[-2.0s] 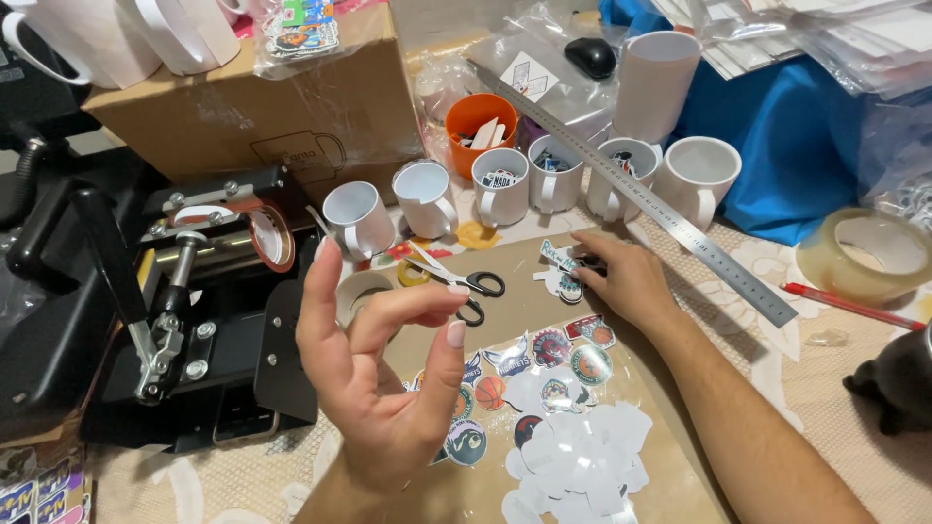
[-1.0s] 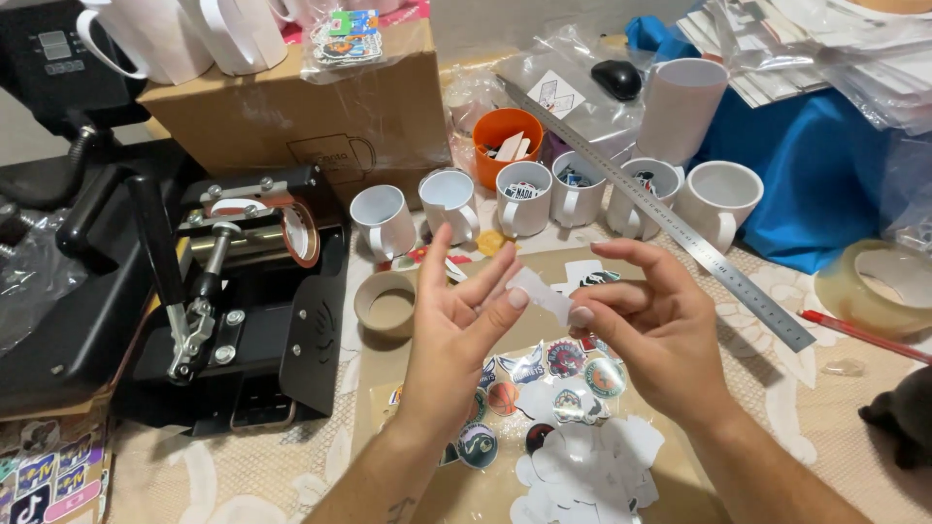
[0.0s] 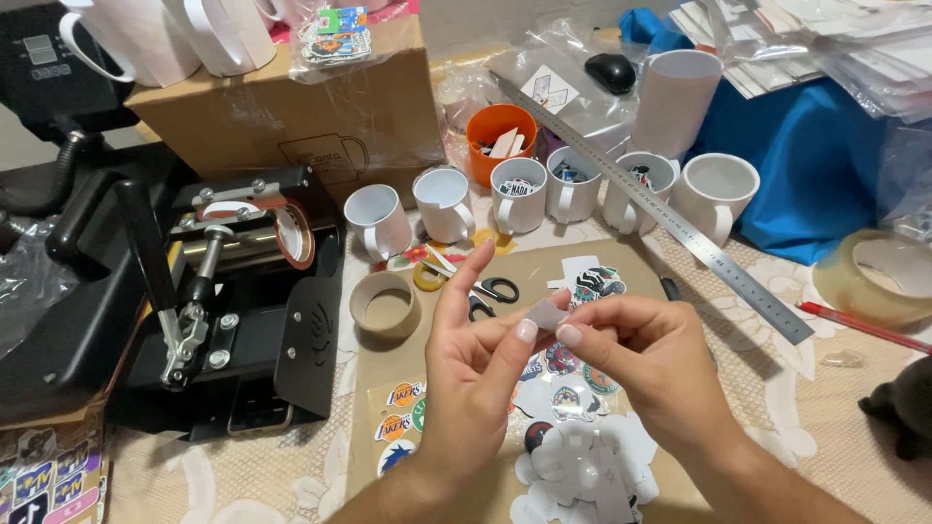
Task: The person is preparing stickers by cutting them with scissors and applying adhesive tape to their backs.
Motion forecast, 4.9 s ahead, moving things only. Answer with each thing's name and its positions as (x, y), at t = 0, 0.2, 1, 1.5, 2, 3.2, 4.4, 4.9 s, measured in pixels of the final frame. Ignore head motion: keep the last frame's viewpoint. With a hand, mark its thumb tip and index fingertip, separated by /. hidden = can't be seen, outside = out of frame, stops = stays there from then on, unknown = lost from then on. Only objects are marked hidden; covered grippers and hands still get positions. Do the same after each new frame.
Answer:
Rick and Morty logo sticker: (546, 314) (548, 316) (543, 308) (538, 306) (539, 306) (509, 310) (527, 311) (542, 308)
left hand: (532, 324)/(485, 246) (535, 329)/(494, 252) (515, 317)/(476, 248) (498, 306)/(469, 243) (499, 304)/(474, 246) (541, 317)/(468, 239) (512, 297)/(475, 244) (501, 295)/(462, 240)
right hand: (564, 334)/(563, 331) (564, 333)/(566, 331) (570, 333)/(573, 338) (576, 327)/(578, 334) (573, 326)/(579, 338) (553, 318)/(566, 300) (563, 320)/(556, 340) (583, 313)/(577, 317)

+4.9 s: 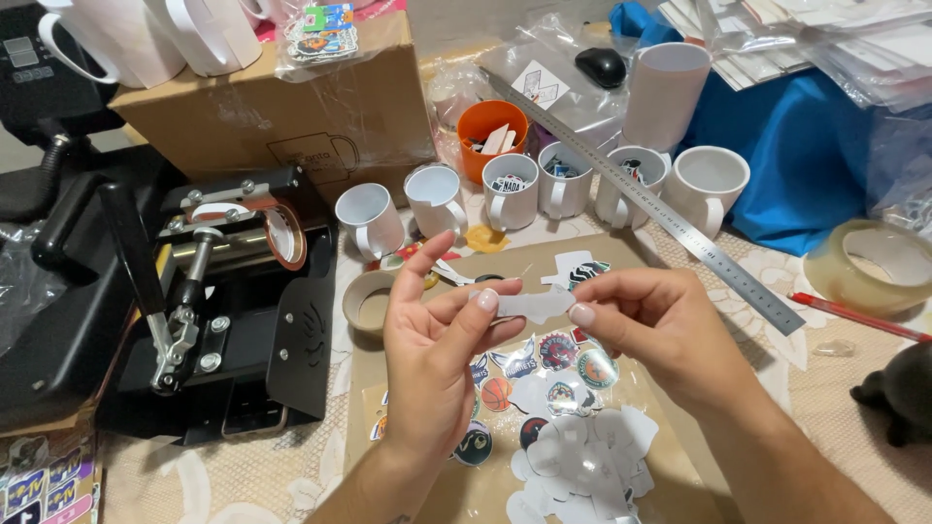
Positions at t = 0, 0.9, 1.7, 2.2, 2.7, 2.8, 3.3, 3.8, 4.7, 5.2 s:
Rick and Morty logo sticker: (534, 306) (506, 322) (519, 331) (467, 315) (450, 318) (445, 315) (445, 310) (465, 317) (454, 318) (458, 314)
black-handled scissors: (466, 279) (466, 279) (466, 279) (464, 282) (433, 272) (437, 269) (413, 403) stops
black and red utility knife: (661, 281) (661, 281) (680, 315) (667, 328) stops
left hand: (492, 294)/(452, 239) (520, 336)/(430, 244) (541, 361)/(470, 245) (485, 343)/(398, 228) (466, 339)/(378, 228) (459, 336)/(374, 226) (459, 335)/(378, 227) (481, 345)/(395, 233) (470, 346)/(391, 230) (473, 342)/(393, 227)
right hand: (576, 310)/(570, 314) (603, 342)/(633, 320) (690, 352)/(686, 328) (488, 328)/(475, 300) (457, 299)/(473, 294) (463, 299)/(472, 295) (478, 422)/(504, 397) (478, 413)/(510, 402) (476, 417)/(504, 405) (477, 421)/(504, 401)

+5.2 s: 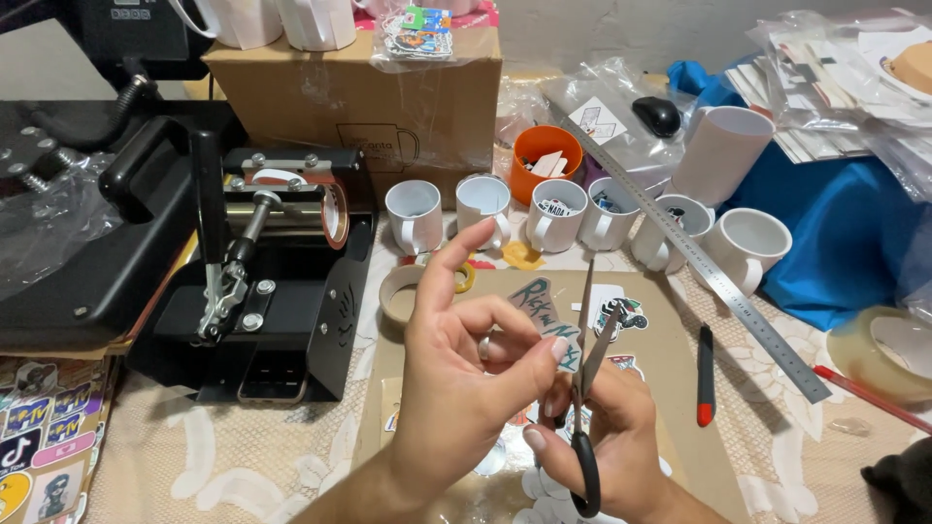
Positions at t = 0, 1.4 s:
Rick and Morty logo sticker: (546, 319) (564, 465)
black-handled scissors: (582, 387) (744, 384)
left hand: (562, 347)/(492, 225) (549, 491)/(571, 411)
right hand: (530, 427)/(555, 412) (717, 423)/(716, 377)

